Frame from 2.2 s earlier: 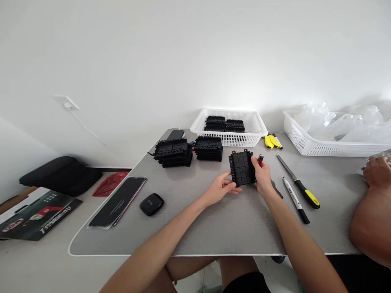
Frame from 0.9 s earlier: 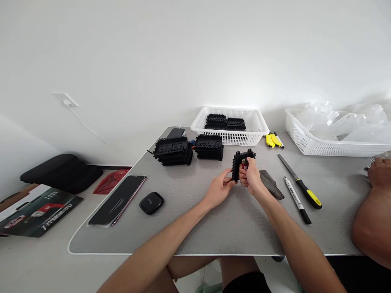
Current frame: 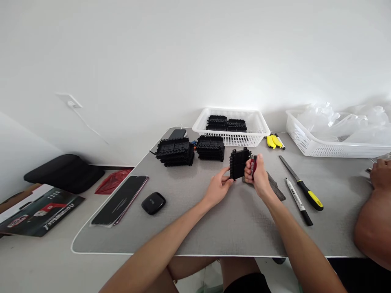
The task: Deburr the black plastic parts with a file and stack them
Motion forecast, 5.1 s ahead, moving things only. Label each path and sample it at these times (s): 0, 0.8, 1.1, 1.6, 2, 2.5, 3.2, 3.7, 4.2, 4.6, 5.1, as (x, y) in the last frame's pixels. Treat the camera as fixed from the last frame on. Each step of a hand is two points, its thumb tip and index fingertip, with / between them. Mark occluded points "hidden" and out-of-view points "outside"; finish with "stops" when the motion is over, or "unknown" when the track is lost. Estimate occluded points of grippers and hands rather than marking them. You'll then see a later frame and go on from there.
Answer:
black rectangular plastic part: (239, 163) (241, 178) (249, 182) (244, 182) (229, 161) (232, 158) (235, 158) stops
red lighter: (254, 165) (259, 166) (261, 164) (253, 166) (259, 165) (254, 168) (242, 176) (239, 177) (239, 178) (239, 182) (238, 179)
left hand: (234, 179)/(233, 168) (222, 167)/(220, 159) (228, 170)/(228, 163) (233, 176)/(232, 178) (221, 166)/(218, 166) (224, 168)/(222, 164) (227, 171)/(225, 168) stops
right hand: (258, 152)/(250, 168) (250, 162)/(250, 166) (249, 164)/(244, 164) (245, 164)/(241, 162) (249, 161)/(248, 162) (242, 165)/(245, 168) (244, 166)/(242, 184) (240, 166)/(239, 185) (240, 168)/(240, 184) (238, 172)/(239, 184) (239, 166)/(240, 185)

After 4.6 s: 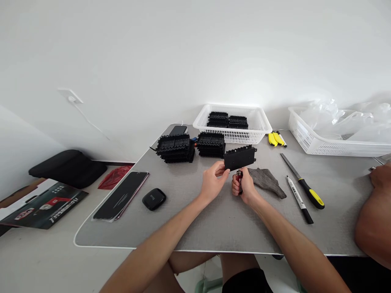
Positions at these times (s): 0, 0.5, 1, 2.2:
right hand: (238, 169)/(240, 182) (239, 163)/(240, 182) (244, 163)/(240, 179) unknown

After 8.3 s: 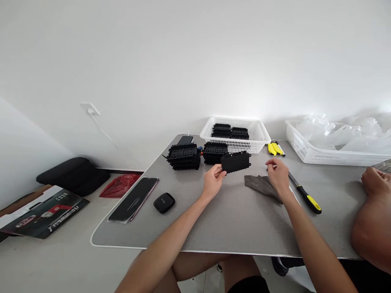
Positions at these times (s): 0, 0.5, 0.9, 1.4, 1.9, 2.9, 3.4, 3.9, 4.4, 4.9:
black rectangular plastic part: (235, 162) (235, 175) (237, 172) (236, 168) (239, 168) (235, 165) (235, 165) (235, 164) (234, 165) (238, 167)
metal file with yellow and black handle: (300, 188) (300, 188) (300, 188) (300, 188) (300, 188) (300, 188) (300, 188) (299, 188) (280, 160) (255, 165)
right hand: (269, 163)/(266, 163) (248, 172)/(245, 174) (251, 168)/(248, 169) (247, 173)/(248, 172) (253, 169)/(253, 167) (263, 165)/(260, 170) (309, 181)/(310, 193) (298, 188)/(305, 196) (281, 163)/(283, 174) (250, 171)/(256, 179)

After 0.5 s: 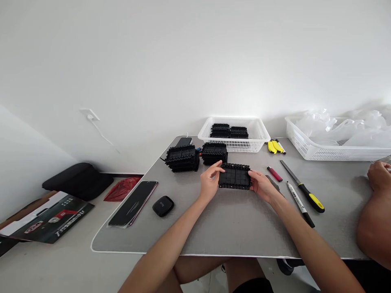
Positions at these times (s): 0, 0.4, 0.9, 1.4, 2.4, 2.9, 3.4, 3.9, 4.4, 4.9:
black rectangular plastic part: (235, 176) (237, 172) (236, 168) (238, 168) (235, 165) (234, 165) (234, 164) (233, 165) (237, 167) (238, 168)
metal file with yellow and black handle: (301, 186) (301, 186) (301, 186) (301, 186) (301, 186) (301, 186) (302, 186) (280, 159) (254, 165) (258, 166)
left hand: (220, 170)/(224, 172) (226, 171)/(223, 164) (226, 171)/(221, 165) (225, 169)/(224, 172) (231, 174)/(226, 166) (231, 174)/(226, 165) (230, 173)/(225, 165) (230, 174)/(225, 165) (232, 176)/(227, 167) (234, 178)/(221, 158)
right hand: (248, 171)/(245, 174) (251, 168)/(248, 169) (247, 173)/(247, 171) (252, 168)/(253, 166) (263, 164)/(260, 169) (312, 179)/(313, 191) (300, 186)/(308, 194) (282, 161)/(283, 173) (249, 171)/(256, 178) (251, 170)/(254, 175)

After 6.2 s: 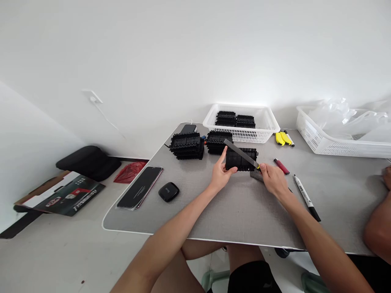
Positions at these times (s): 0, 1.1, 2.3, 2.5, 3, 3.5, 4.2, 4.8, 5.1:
metal file with yellow and black handle: (257, 165) (259, 165) (257, 164) (269, 162) (266, 163) (261, 163) (268, 162) (264, 162) (270, 161)
right hand: (260, 165)/(261, 175) (262, 165)/(264, 175) (261, 164)/(264, 171) (269, 163)/(271, 169) (267, 163)/(269, 170) (265, 163)/(266, 170) (269, 162)/(269, 170) (266, 162)/(266, 170) (271, 161)/(270, 169)

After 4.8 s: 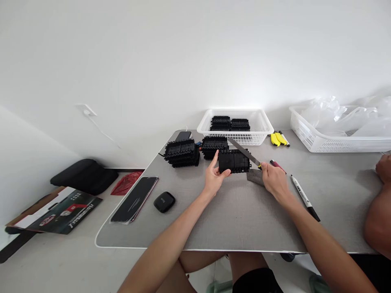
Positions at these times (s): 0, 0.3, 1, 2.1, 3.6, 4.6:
left hand: (232, 169)/(215, 151) (231, 169)/(215, 151) (233, 170)/(217, 152) (232, 170)/(216, 151) (232, 170)/(216, 151) (239, 175)/(230, 166)

